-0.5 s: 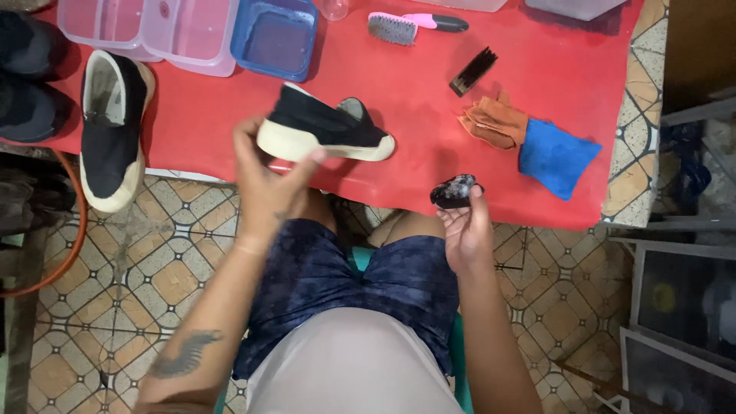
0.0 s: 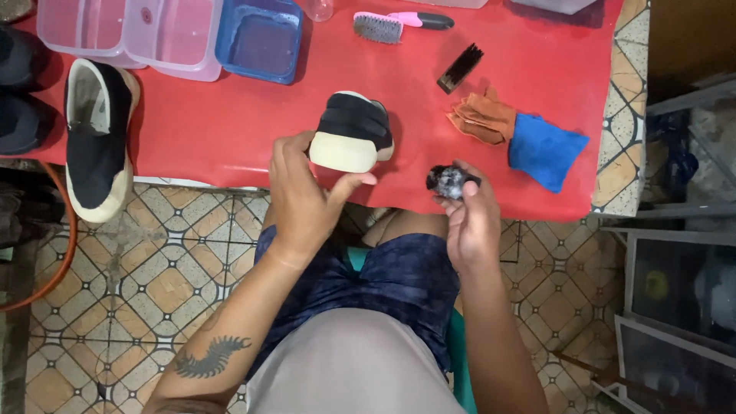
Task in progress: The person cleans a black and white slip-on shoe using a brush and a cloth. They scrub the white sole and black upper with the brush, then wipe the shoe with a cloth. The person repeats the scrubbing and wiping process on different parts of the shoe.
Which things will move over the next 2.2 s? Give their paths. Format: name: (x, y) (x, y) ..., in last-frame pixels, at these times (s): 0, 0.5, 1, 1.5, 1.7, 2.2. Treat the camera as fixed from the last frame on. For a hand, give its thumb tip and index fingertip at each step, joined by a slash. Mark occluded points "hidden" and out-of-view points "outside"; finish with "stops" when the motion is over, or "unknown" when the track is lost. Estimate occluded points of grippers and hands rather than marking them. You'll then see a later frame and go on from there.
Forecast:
black and white slip-on shoe: (351, 132) (366, 149) (337, 128) (353, 143) (343, 146) (342, 151)
dark soapy scrubbing brush: (450, 182) (431, 173) (476, 167) (427, 136) (379, 153) (388, 131)
left hand: (371, 177)/(314, 134) (376, 193)/(321, 116) (375, 153)/(309, 117) (339, 134)/(340, 135) (337, 137)/(322, 149) (335, 145)/(321, 154)
right hand: (470, 182)/(460, 162) (450, 175)/(452, 152) (515, 168)/(490, 137) (398, 168)/(459, 96) (349, 186)/(378, 108) (369, 170)/(386, 78)

